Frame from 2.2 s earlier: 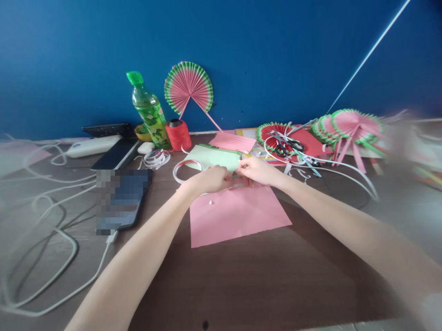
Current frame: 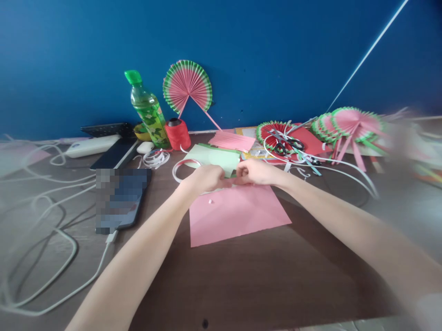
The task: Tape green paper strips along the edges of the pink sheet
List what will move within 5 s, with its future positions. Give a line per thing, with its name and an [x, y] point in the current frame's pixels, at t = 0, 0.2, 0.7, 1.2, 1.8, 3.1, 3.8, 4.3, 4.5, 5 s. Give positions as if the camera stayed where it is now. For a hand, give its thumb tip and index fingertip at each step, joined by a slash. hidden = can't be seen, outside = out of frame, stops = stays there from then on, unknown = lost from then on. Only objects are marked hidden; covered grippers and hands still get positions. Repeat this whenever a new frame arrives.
light green paper sheet: [215, 156] [215, 156] [215, 156] [215, 156] [216, 157] [211, 140] [211, 140] [212, 143] [215, 147] [221, 157]
black-handled scissors: [287, 141] [287, 141] [287, 141] [287, 141] [287, 141] [283, 140] [283, 138] [290, 124] [268, 126] [263, 150]
long light green paper strip: [218, 188] [216, 189] [212, 191] [204, 193] [208, 191] stops
left hand: [231, 185]/[217, 189] [226, 188]/[216, 187] [221, 189]/[213, 187] [208, 188]/[206, 184] [228, 176]/[227, 163] [206, 144]/[210, 146] [206, 143]/[209, 142] [209, 146]/[211, 146] [214, 149]/[215, 148] [222, 153]/[220, 159]
right hand: [235, 185]/[241, 181] [235, 185]/[241, 182] [234, 184]/[239, 181] [247, 159]/[243, 159] [238, 162]/[241, 165] [278, 151]/[288, 139] [289, 146]/[287, 137] [292, 135]/[292, 123] [274, 138]/[264, 126] [271, 157]/[258, 153]

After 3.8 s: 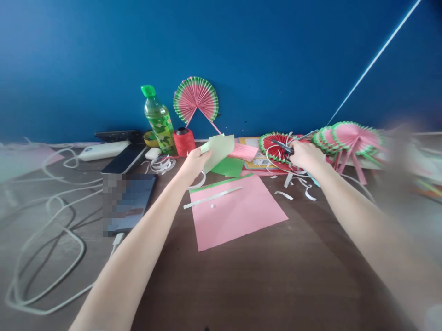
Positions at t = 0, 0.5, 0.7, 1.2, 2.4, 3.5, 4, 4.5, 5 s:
light green paper sheet: [218, 150] [220, 153] [223, 157] [229, 166] [232, 170] [232, 170] [232, 172] [229, 189] [229, 194]
black-handled scissors: [286, 149] [293, 136] [272, 138] [267, 161] [262, 164] [262, 165] [262, 165] [272, 169] [261, 179]
left hand: [213, 152]/[215, 151] [215, 155]/[217, 154] [220, 158]/[220, 156] [228, 162]/[225, 167] [230, 166]/[227, 174] [231, 167]/[228, 173] [229, 167]/[230, 169] [229, 181]/[227, 182] [231, 188]/[228, 189]
right hand: [292, 156]/[290, 148] [295, 146]/[294, 135] [277, 149]/[268, 137] [274, 167]/[262, 162] [267, 169]/[253, 167] [267, 169]/[254, 168] [268, 170]/[255, 168] [280, 174]/[270, 175] [271, 184]/[260, 183]

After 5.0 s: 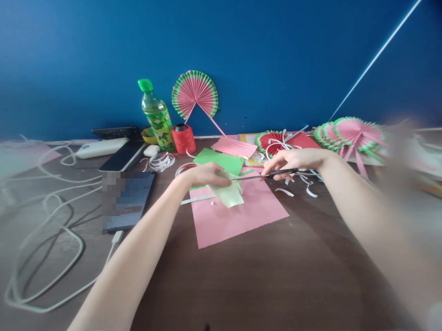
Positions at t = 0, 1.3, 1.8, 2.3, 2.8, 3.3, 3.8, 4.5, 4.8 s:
light green paper sheet: [229, 191] [228, 192] [228, 192] [224, 189] [227, 179] [233, 180] [225, 169] [215, 155] [215, 155]
black-handled scissors: [261, 176] [261, 177] [260, 178] [267, 164] [272, 155] stops
short light green paper strip: hidden hidden hidden hidden hidden [241, 158] [250, 147] [237, 196] hidden
left hand: [231, 185]/[227, 186] [228, 189]/[227, 188] [228, 190]/[227, 189] [227, 181]/[224, 180] [229, 167]/[227, 166] [237, 164]/[233, 167] unknown

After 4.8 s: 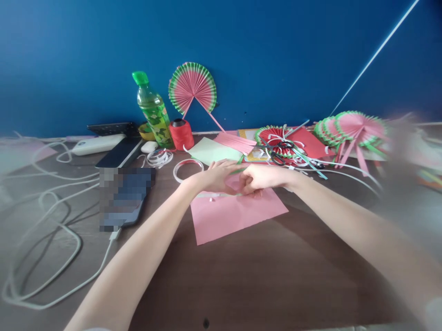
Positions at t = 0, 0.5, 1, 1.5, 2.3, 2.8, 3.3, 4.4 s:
left hand: [235, 195]/[246, 167] [235, 194]/[247, 167] [236, 195]/[246, 168] [236, 195]/[246, 169] [236, 194]/[245, 168] [236, 195]/[242, 171] [236, 196]/[236, 184] [233, 192]/[233, 191]

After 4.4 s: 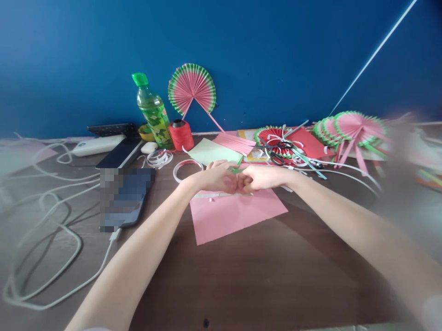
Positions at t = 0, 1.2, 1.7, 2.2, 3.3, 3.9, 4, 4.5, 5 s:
white tape roll: [189, 171] [188, 171] [218, 156] [228, 152] [225, 157] stops
left hand: [233, 193]/[233, 191] [198, 180]/[199, 175] [217, 163]/[224, 156] [234, 167]/[235, 153] [232, 178]/[236, 172] [231, 177]/[233, 175] stops
right hand: [248, 193]/[243, 194] [240, 177]/[241, 179] [240, 155]/[236, 154] [239, 159]/[234, 145] [235, 165]/[230, 156] [234, 167]/[230, 157] stops

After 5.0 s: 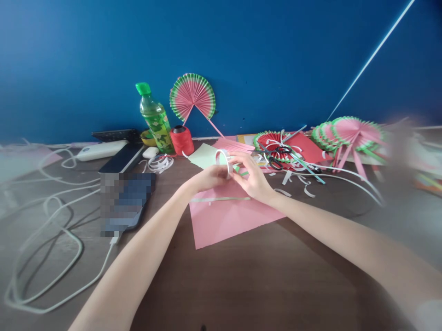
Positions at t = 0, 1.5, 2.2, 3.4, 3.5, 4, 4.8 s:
white tape roll: [223, 163] [222, 167] [221, 168] [200, 168] [199, 169] [197, 172] [200, 167]
left hand: [229, 183]/[231, 181] [226, 170]/[234, 173] [226, 162]/[228, 171] [217, 159]/[215, 162] [221, 163]/[220, 164] [224, 168]/[221, 171] [236, 190]/[234, 194]
right hand: [232, 173]/[228, 166] [241, 158]/[241, 161] [241, 158]/[243, 162] [235, 160]/[234, 166] [235, 160]/[234, 166] [236, 159]/[233, 165] [246, 168]/[244, 175]

